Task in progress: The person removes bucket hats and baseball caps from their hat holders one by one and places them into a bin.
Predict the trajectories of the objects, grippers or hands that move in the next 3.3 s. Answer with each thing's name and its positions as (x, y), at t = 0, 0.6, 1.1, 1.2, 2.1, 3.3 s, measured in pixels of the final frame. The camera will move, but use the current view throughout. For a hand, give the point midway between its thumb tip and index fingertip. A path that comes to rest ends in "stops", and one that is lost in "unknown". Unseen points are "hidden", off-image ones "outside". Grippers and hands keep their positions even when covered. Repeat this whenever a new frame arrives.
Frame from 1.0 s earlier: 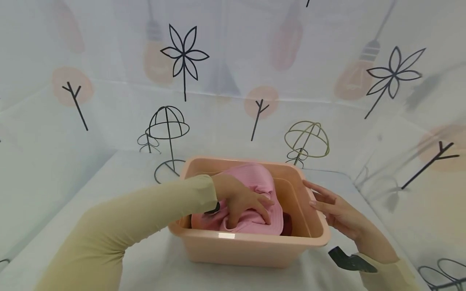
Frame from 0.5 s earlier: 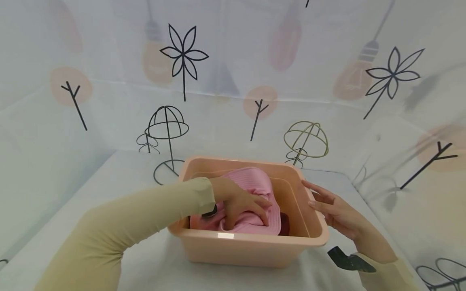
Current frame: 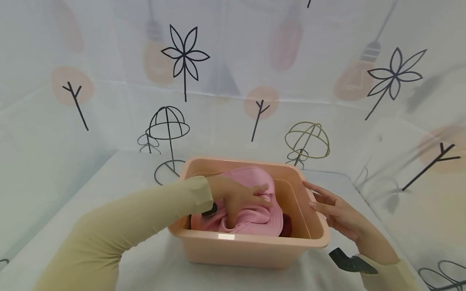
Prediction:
left hand: (259, 220) (258, 221) (271, 205) (275, 200) (258, 163) (166, 156)

